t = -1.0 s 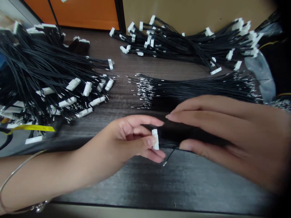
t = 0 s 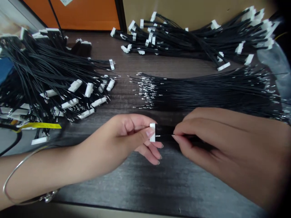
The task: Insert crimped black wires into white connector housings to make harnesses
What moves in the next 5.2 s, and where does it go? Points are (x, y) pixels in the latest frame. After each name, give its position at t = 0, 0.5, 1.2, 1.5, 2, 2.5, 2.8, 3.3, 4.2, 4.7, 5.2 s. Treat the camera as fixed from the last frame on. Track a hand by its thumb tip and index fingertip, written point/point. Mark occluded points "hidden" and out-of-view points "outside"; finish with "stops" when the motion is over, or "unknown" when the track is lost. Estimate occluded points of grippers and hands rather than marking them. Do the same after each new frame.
crimped black wire: hidden hidden hidden hidden hidden (168, 88) (166, 90) (182, 113) (171, 126) hidden hidden
left hand: (161, 130)/(166, 144) (162, 132)/(169, 147) (162, 131)/(168, 146) (161, 133)/(162, 149) (158, 132)/(155, 148) (160, 131)/(153, 147) (161, 130)/(152, 146) (160, 128)/(154, 143) (161, 130)/(163, 145) (160, 132)/(153, 151) (160, 131)/(153, 151)
right hand: (183, 134)/(189, 157) (178, 130)/(180, 147) (178, 129)/(180, 143) (175, 132)/(177, 144) (171, 116)/(174, 123) (170, 85)/(167, 93) (167, 88)/(166, 95) (182, 108)/(183, 122) (184, 127)/(168, 136) (176, 87)/(174, 88) (176, 81)/(175, 84)

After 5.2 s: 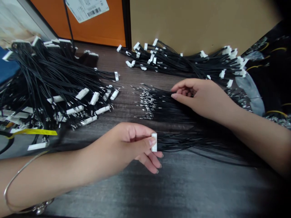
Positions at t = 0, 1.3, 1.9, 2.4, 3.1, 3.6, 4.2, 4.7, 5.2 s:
crimped black wire: (173, 94) (169, 138) (168, 139) (169, 139) hidden hidden hidden hidden hidden
crimped black wire: hidden hidden hidden hidden (159, 93) (180, 117) (175, 142) (167, 140) (166, 141)
left hand: (160, 141)/(154, 159) (159, 141)/(166, 155) (163, 143)/(156, 157) (162, 144)/(158, 156) (174, 147)/(153, 159) (164, 139)/(154, 153) (160, 141)/(157, 158) (160, 142)/(154, 157) (165, 143)/(158, 157)
right hand: (173, 96)/(172, 98) (172, 133)/(176, 148) (171, 137)/(175, 150) (172, 136)/(173, 149) (156, 98)/(156, 96) (183, 115)/(181, 129) (182, 136)/(181, 154) (171, 137)/(166, 146) (168, 144)/(166, 143)

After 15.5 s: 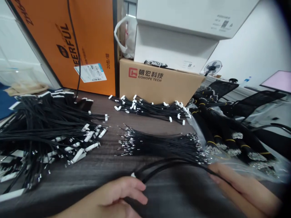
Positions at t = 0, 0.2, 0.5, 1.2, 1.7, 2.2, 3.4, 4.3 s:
white connector with black wires: (143, 176) (140, 183) (147, 178) (144, 192) (141, 181) (138, 172) stops
crimped black wire: hidden hidden hidden (142, 144) (145, 136) (152, 165) (144, 175) (144, 178)
left hand: (140, 210)/(142, 191) (133, 198)/(140, 185) (143, 192)/(145, 183) (128, 204)/(136, 188) (143, 191)/(137, 180) (143, 175)/(135, 168) (140, 173)/(137, 170) (140, 173)/(139, 170)

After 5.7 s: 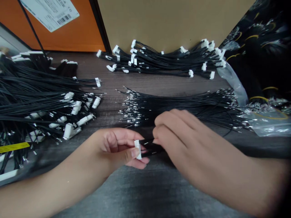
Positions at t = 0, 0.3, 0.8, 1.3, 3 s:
crimped black wire: (154, 141) (152, 147) (149, 149) (149, 147) hidden
right hand: (162, 140)/(158, 148) (165, 140)/(161, 158) (158, 149)/(153, 158) (157, 147)/(152, 154) unknown

